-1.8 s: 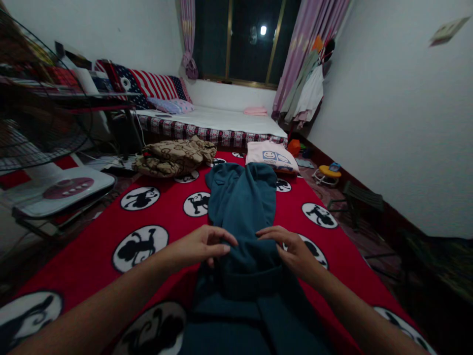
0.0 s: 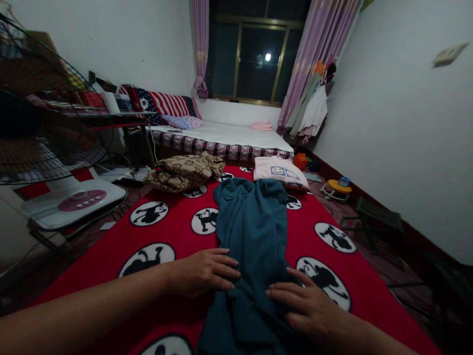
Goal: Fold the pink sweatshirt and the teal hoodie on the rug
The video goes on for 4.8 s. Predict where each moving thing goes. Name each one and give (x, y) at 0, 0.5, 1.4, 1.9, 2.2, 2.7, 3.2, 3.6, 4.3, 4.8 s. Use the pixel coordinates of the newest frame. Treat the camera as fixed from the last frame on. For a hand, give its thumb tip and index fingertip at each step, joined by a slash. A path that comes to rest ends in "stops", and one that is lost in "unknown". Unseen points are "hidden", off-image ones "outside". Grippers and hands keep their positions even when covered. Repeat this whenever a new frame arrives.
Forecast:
teal hoodie: (251, 264) (252, 254) (248, 213) (247, 258) (246, 259) (248, 238) (247, 254) (249, 255) (251, 249) (254, 248)
left hand: (219, 289)/(239, 296) (222, 295)/(240, 297) (228, 224)/(224, 217) (222, 266)/(224, 253) (215, 216)/(211, 228) (235, 185)/(233, 181) (242, 209)/(245, 204) (245, 219)/(241, 206) (238, 219)/(246, 212) (248, 229)/(257, 218)
right hand: (291, 321)/(288, 329) (294, 308)/(284, 314) (276, 222)/(274, 217) (282, 266)/(278, 258) (288, 230)/(295, 218) (283, 200)/(283, 196) (269, 201)/(262, 192) (269, 204)/(268, 200) (274, 179)/(272, 177) (303, 181)/(301, 179)

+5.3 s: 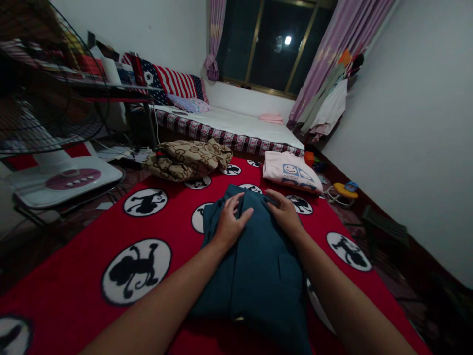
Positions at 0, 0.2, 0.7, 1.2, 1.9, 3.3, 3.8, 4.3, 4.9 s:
teal hoodie: (255, 261) (258, 262) (255, 260) (247, 258) (285, 158) (257, 234) (261, 237) (261, 230) (254, 232)
left hand: (249, 209)/(247, 195) (256, 220)/(258, 209) (254, 218)/(253, 207) (256, 187)/(245, 186) (269, 125)/(251, 131) (276, 212)/(281, 200) (274, 202)/(283, 199) (284, 288)/(283, 276) (216, 205)/(203, 195)
right hand: (269, 201)/(265, 191) (286, 202)/(279, 196) (273, 214)/(271, 206) (279, 217)/(289, 210) (329, 149)/(334, 146) (294, 227)/(295, 210) (305, 210)/(299, 210) (313, 260)/(307, 260) (246, 253)/(242, 220)

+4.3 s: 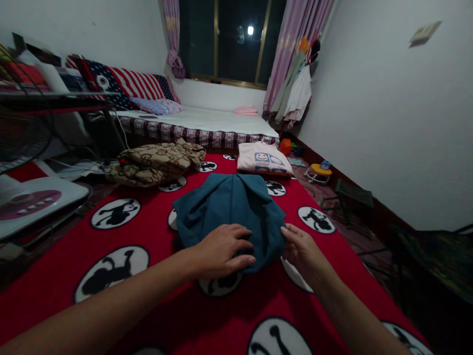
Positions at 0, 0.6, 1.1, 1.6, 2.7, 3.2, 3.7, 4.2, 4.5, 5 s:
teal hoodie: (232, 217) (229, 221) (232, 224) (230, 228) (231, 232) (233, 233) (234, 234) (234, 233) (235, 234) (222, 162)
left hand: (253, 262)/(255, 253) (187, 203)/(174, 197) (193, 224)/(192, 213) (188, 247)/(185, 246) (217, 231)/(222, 213) (209, 185)/(204, 179) (219, 190)/(210, 183) (211, 205)/(200, 205) (214, 197)/(206, 196) (220, 130)/(219, 121)
right hand: (277, 232)/(275, 235) (224, 241)/(217, 212) (222, 246)/(216, 218) (224, 305)/(231, 292) (244, 224)/(243, 208) (261, 189)/(264, 185) (246, 191)/(253, 186) (254, 205)/(260, 203) (252, 192)/(259, 191) (249, 167)/(256, 160)

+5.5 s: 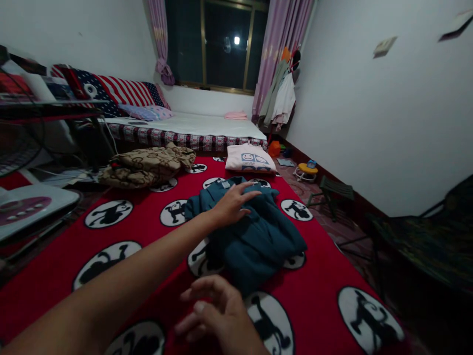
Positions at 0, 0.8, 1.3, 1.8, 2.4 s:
teal hoodie: (250, 229) (246, 228) (239, 220) stops
left hand: (246, 212)/(260, 197) (220, 204)/(213, 184) (218, 211)/(219, 196) (242, 247)/(246, 219) (216, 229)/(217, 210)
right hand: (196, 294)/(195, 285) (270, 228)/(283, 214) (278, 212)/(277, 216) (269, 194)/(266, 198) (261, 216)/(258, 210)

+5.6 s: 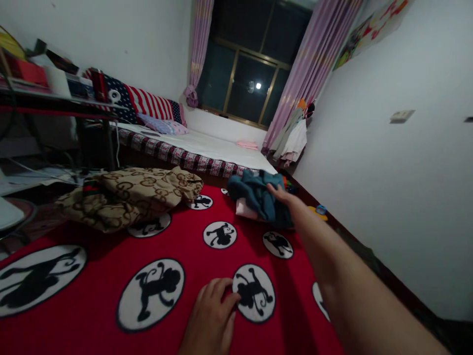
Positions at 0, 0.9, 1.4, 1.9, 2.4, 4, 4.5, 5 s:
teal hoodie: (260, 194) (263, 196) (259, 200) (259, 200) (259, 200) (266, 207) stops
left hand: (226, 312)/(242, 300) (227, 310)/(242, 299) (226, 311)/(241, 299) (224, 312)/(239, 300) (226, 312)/(241, 298) (216, 295)/(229, 291) (219, 302)/(232, 295) (219, 301)/(233, 293)
right hand: (266, 188)/(279, 187) (254, 196)/(259, 189) (288, 194)/(294, 195) unknown

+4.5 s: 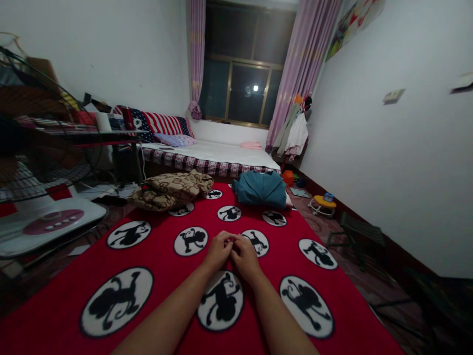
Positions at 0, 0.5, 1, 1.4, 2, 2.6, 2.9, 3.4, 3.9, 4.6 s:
brown patterned garment: (172, 189) (172, 189) (172, 189) (172, 189) (172, 189) (172, 189) (172, 189) (176, 192) (180, 188) (222, 240)
left hand: (230, 244)/(238, 241) (230, 244)/(239, 240) (230, 244)/(238, 240) (230, 244)/(238, 240) (231, 244)/(239, 239) (229, 245)/(238, 240) (191, 190)/(191, 177) (177, 194)/(163, 188) (176, 172)/(174, 179) (213, 261)/(214, 243)
right hand: (232, 249)/(225, 243) (232, 249)/(226, 241) (233, 248)/(226, 240) (233, 249)/(226, 242) (233, 249)/(226, 240) (232, 249)/(226, 244) (232, 249)/(227, 245) (232, 247)/(227, 244) (233, 240)/(230, 238) (271, 242)/(269, 233)

